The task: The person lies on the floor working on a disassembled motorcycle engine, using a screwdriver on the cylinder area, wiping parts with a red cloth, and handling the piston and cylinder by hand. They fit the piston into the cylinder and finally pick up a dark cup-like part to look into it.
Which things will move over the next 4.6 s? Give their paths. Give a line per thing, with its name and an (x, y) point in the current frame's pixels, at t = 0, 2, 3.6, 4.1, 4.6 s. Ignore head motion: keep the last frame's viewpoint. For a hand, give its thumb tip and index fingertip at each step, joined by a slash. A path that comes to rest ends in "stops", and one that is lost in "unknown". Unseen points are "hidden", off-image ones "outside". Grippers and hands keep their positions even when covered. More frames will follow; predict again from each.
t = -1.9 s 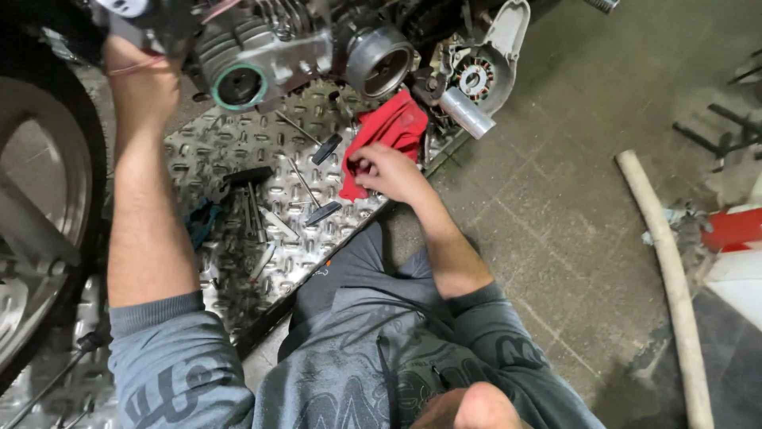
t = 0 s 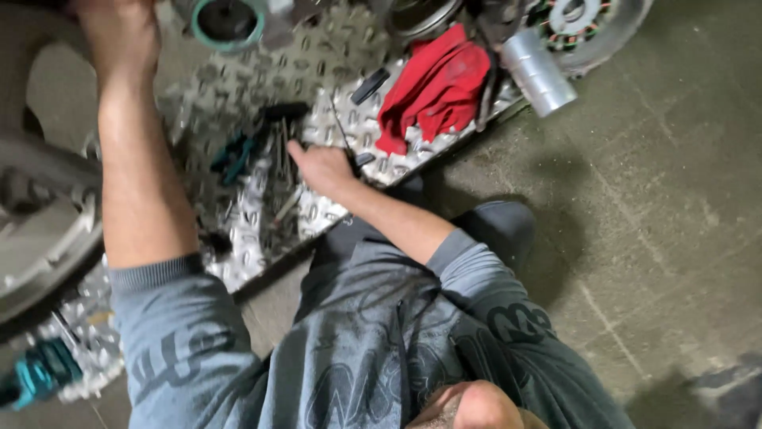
round metal flywheel rotor: (421, 15) hidden hidden hidden outside

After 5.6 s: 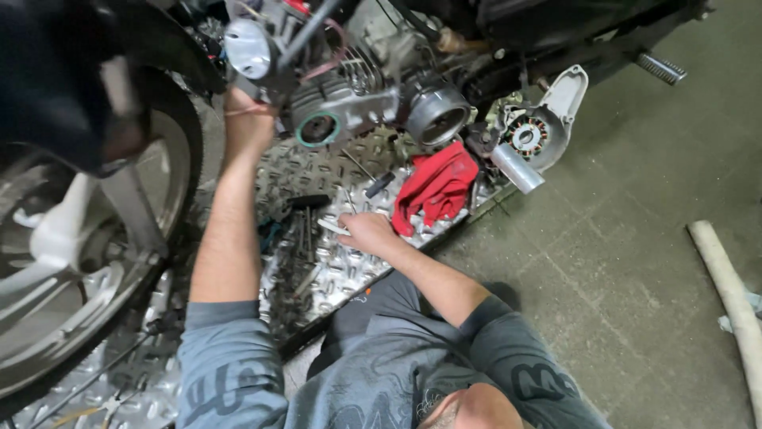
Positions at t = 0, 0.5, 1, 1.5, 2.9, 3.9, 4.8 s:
left hand: (277, 90)/(263, 71) (286, 89)/(282, 73) (283, 86)/(284, 85) (290, 87)/(286, 83) (287, 87)/(288, 85) (284, 92)/(285, 85) (269, 132)/(270, 125)
right hand: (339, 240)/(343, 228) (344, 220)/(346, 204) (424, 139)/(472, 108) (415, 132)/(479, 97) (414, 138)/(472, 98) (415, 150)/(459, 99) (422, 155)/(449, 106)

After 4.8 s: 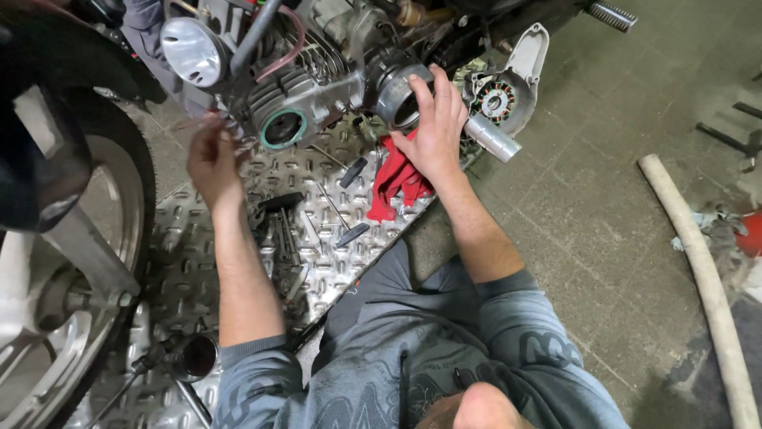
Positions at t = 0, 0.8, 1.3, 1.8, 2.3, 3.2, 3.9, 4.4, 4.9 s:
left hand: (226, 132)/(226, 124) (256, 140)/(254, 141) (254, 136)/(255, 142) stops
right hand: (394, 134)/(415, 78) (380, 123)/(442, 73) (382, 127)/(438, 73) (385, 131)/(431, 75) (391, 131)/(428, 78) (394, 133)/(420, 82) (398, 138)/(409, 85) stops

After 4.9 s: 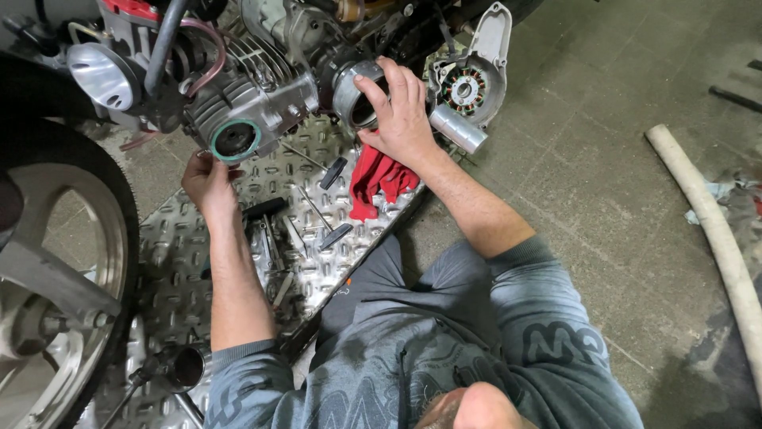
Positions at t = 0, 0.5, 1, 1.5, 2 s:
round metal flywheel rotor: (360, 94) (359, 94) (358, 91) (367, 115) hidden
left hand: (217, 147)/(221, 154) (215, 147)/(219, 154) (215, 147)/(217, 153) (218, 151)/(220, 154) (224, 159)/(231, 166)
right hand: (363, 131)/(361, 76) (358, 131)/(365, 73) (356, 130)/(365, 71) (354, 192)/(351, 183) (321, 245)/(325, 238)

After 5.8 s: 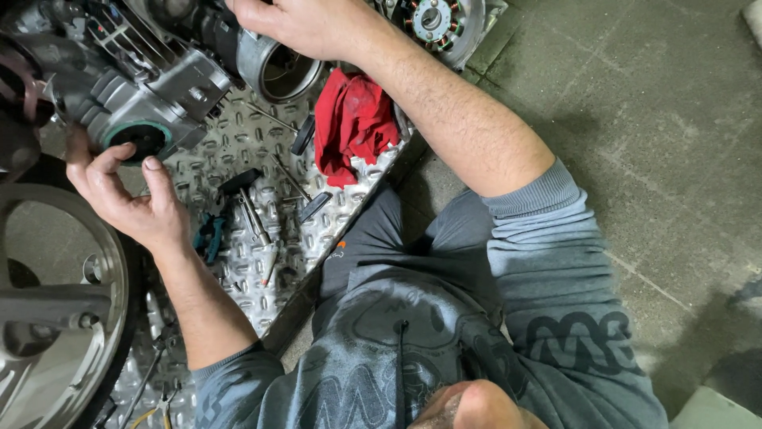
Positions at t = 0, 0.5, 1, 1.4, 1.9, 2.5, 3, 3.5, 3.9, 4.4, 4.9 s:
white marker pen: hidden (291, 13) (295, 13) (287, 24) (285, 29) (284, 34) (276, 29) (268, 37) (298, 192) hidden hidden
round metal flywheel rotor: (281, 67) (281, 54) (288, 45) (286, 50) (281, 50) (278, 51) (275, 48) (269, 51) (251, 73) stops
left hand: (155, 151)/(129, 150) (152, 147)/(132, 146) (161, 153)/(139, 148) (170, 150)/(146, 145) (175, 148)/(147, 141) (170, 150)/(145, 147) (168, 151)/(143, 147) (174, 149)/(148, 144) (181, 152)/(156, 150) (188, 154)/(163, 146) (196, 146)/(171, 142)
right hand: (234, 9)/(242, 6) (267, 21)/(259, 1) (279, 11)/outside (272, 13)/(261, 3) (271, 14)/(259, 5) (278, 22)/(261, 11) (272, 13)/(254, 3) (266, 22)/(247, 14) (291, 197)/(273, 179) (318, 147)/(297, 138) (391, 24)/(353, 9)

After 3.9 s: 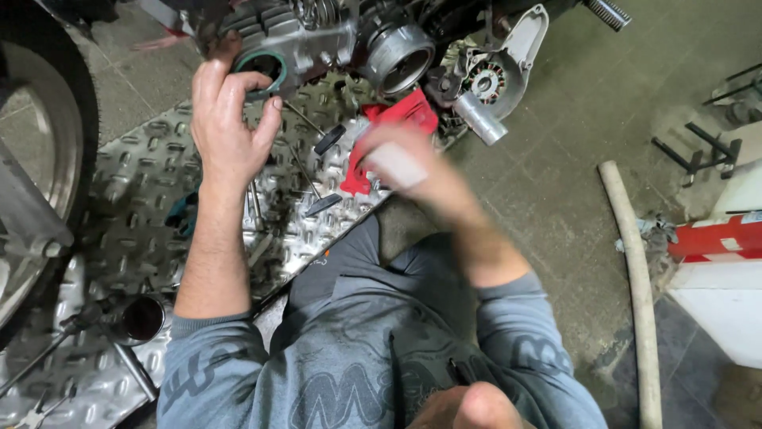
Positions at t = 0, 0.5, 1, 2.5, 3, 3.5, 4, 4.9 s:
red cloth: (402, 117) (402, 117) (445, 135) (428, 126) (429, 126) (428, 125) (434, 118) (431, 117)
left hand: (273, 100)/(258, 87) (278, 105)/(267, 87) (285, 102)/(271, 87) (288, 104)/(274, 91) (289, 102)/(274, 91) stops
right hand: (368, 172)/(362, 151) (365, 150)/(350, 136) (514, 73)/(483, 56) (440, 44)/(424, 25) (439, 44)/(423, 25) (440, 42)/(421, 27) (460, 44)/(432, 30) (456, 41)/(422, 24)

